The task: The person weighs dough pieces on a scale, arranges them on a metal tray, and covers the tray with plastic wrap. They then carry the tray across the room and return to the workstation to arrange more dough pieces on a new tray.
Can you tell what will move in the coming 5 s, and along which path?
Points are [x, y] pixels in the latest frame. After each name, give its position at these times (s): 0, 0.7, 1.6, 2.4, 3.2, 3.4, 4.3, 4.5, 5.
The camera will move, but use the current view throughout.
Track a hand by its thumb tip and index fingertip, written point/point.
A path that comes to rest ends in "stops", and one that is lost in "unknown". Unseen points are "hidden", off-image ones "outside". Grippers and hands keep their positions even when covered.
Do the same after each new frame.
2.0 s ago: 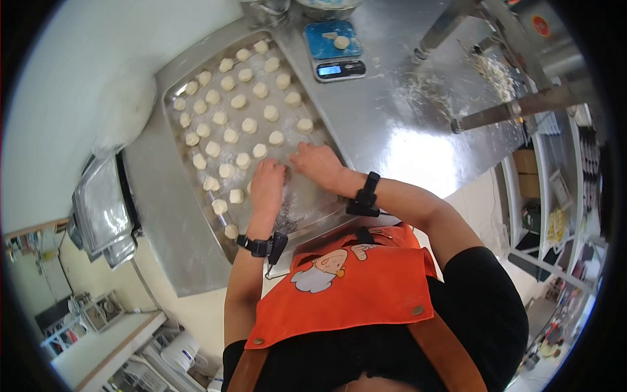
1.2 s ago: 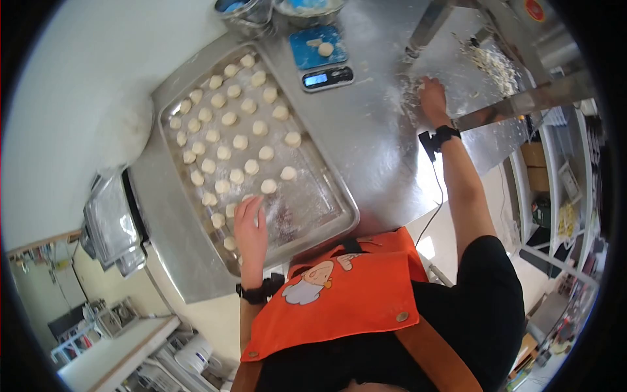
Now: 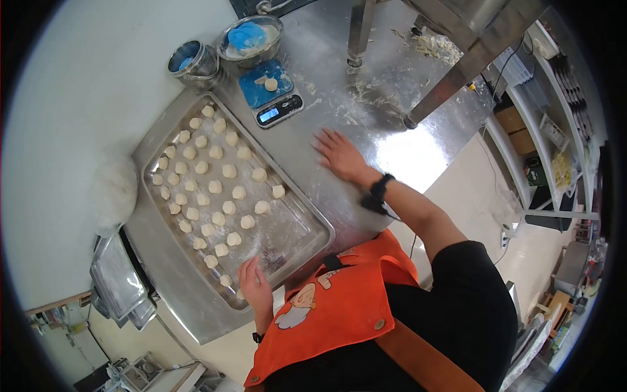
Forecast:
small dough ball: [270, 84] [270, 84] [270, 84] [270, 84] [251, 220] [251, 226] [251, 254] stops
small dough ball: hidden hidden hidden hidden [358, 102] [358, 102] [284, 80] [278, 84] [263, 96]
left hand: [258, 269]/[256, 259] [248, 284]/[242, 276] [231, 287]/[226, 279] [266, 266]/[263, 254] [235, 279]/[227, 270] [241, 273]/[236, 263] [239, 259]/[237, 250] [226, 275]/[223, 267] [224, 271]/[222, 261]
right hand: [323, 159]/[320, 141] [381, 98]/[385, 84] [242, 276]/[239, 267] [319, 171]/[317, 170] [255, 216]/[255, 207] [254, 261]/[251, 255] [290, 85]/[286, 75] [261, 98]/[257, 87] [315, 137]/[318, 137]

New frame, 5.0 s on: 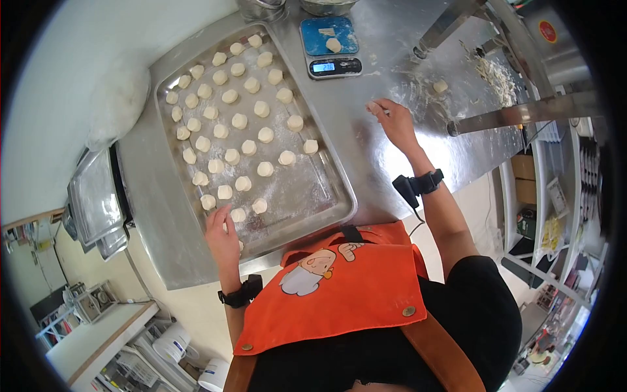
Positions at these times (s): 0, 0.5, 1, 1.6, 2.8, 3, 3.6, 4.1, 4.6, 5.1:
small dough ball: [333, 45] [331, 44] [274, 180] [277, 190] stops
small dough ball: [440, 86] [440, 86] [440, 86] [440, 86] [268, 234] [271, 239] [301, 179] stops
small dough ball: hidden hidden hidden hidden [319, 187] [299, 182] [317, 185] [322, 168] stops
small dough ball: hidden hidden hidden hidden hidden hidden hidden [448, 92] [389, 118] [244, 249]
left hand: [226, 218]/[226, 206] [231, 217]/[230, 206] [266, 216]/[267, 201] [262, 206]/[257, 193] [265, 246]/[266, 229] [266, 256]/[267, 239] [294, 217]/[292, 202] [299, 199]/[301, 193] [235, 256]/[232, 245] [236, 251]/[234, 242]
right hand: [372, 106]/[372, 107] [337, 44]/[332, 34] [286, 191]/[279, 181] [407, 90]/[409, 95] [320, 201]/[313, 181] [297, 190]/[297, 176] [318, 189]/[322, 183] [417, 92]/[424, 84] [385, 110]/[385, 103] [253, 246]/[256, 236]

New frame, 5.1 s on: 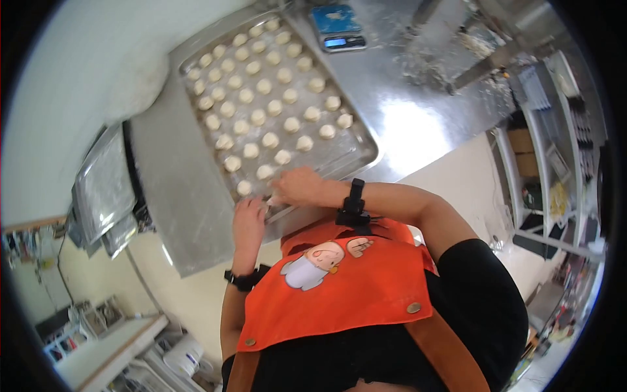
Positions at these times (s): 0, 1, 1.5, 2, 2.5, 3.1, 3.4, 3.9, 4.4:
small dough ball: hidden [434, 54] [377, 107] [295, 187] [300, 183] stops
left hand: [262, 211]/[260, 201] [298, 179]/[297, 171] [257, 203]/[256, 193] [282, 200]/[281, 189] [282, 196]/[280, 188] [289, 200]/[286, 195] [279, 200]/[276, 195] [263, 207]/[260, 202] [278, 182]/[277, 173]
right hand: [282, 199]/[285, 190] [431, 55]/[437, 52] [406, 66]/[406, 61] [301, 192]/[300, 180] [414, 83]/[427, 79] [381, 26]/[381, 27] outside outside [369, 132]/[367, 133]

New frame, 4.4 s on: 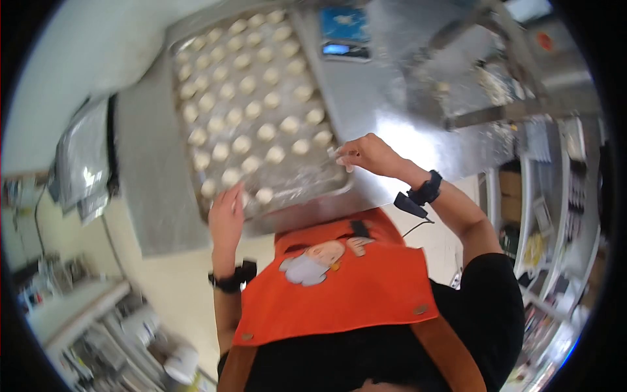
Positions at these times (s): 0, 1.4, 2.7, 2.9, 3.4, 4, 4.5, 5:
small dough ball: hidden [438, 88] [333, 172] stops
small dough ball: hidden hidden hidden [452, 87] [431, 81] [310, 184] [314, 179] [314, 179]
left hand: [239, 195]/[239, 185] [255, 195]/[253, 180] [287, 189]/[287, 174] [282, 193]/[282, 179] [231, 213]/[229, 203] [193, 203]/[192, 194] [188, 194]/[182, 184] [97, 110]/[102, 107]
right hand: [344, 161]/[343, 160] [438, 86]/[442, 82] [395, 143]/[396, 144] [416, 116]/[416, 118] [424, 83]/[428, 78] [313, 189]/[315, 180] [361, 150]/[358, 151] [304, 96]/[305, 110]

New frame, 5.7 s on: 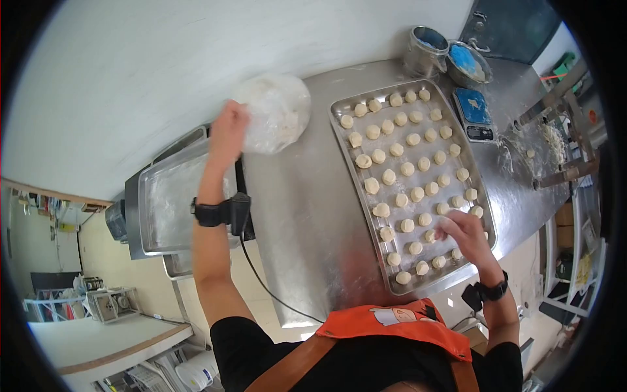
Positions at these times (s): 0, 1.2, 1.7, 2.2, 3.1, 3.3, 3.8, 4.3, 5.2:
metal baking tray: [413, 183] [413, 183] [413, 183] [413, 183] [413, 183] [413, 183] [413, 183] [413, 183] [421, 198]
clear plastic wrap cover: hidden [411, 150] [428, 202] [435, 181] [375, 104] [376, 105] [399, 132] [430, 196] [431, 201]
left hand: [240, 116]/[241, 117] [459, 205]/[455, 188] [478, 234]/[469, 221] [401, 214]/[402, 218] [331, 95]/[325, 98] [335, 103]/[331, 103] [326, 163]/[336, 175] [378, 271]/[405, 279] [405, 306]/[405, 303]
right hand: [444, 220]/[439, 232] [486, 180]/[470, 176] [478, 205]/[470, 190] [518, 133]/[500, 146] [428, 75]/[434, 79] [430, 85]/[431, 90] [459, 115]/[456, 120] [487, 229]/[484, 238] [506, 223]/[502, 229]

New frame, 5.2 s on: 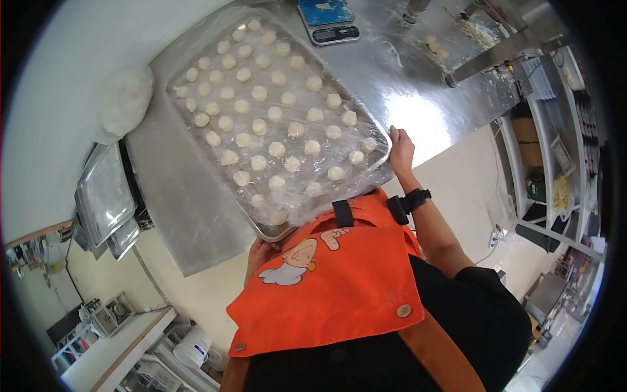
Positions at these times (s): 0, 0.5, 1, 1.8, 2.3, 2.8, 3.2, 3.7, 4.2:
metal baking tray: [274, 122] [273, 129] [268, 132] [396, 220] [483, 316] [510, 343] [506, 362] [492, 367] [499, 364]
clear plastic wrap cover: [274, 122] [275, 131] [268, 132] [396, 221] [483, 316] [510, 342] [506, 361] [492, 366] [499, 364]
left hand: [272, 242]/[272, 239] [252, 252]/[248, 245] [219, 185]/[217, 182] [273, 214]/[272, 198] [498, 271]/[490, 268] [537, 307]/[535, 303] [531, 335]/[530, 332] [515, 344]/[514, 343] [525, 322]/[525, 322]
right hand: [394, 128]/[394, 138] [403, 117]/[397, 119] [347, 117]/[358, 120] [430, 278]/[426, 273] [472, 356]/[464, 352] [484, 372]/[477, 372] [482, 382]/[476, 381] [466, 385]/[460, 384] [476, 391]/[476, 389]

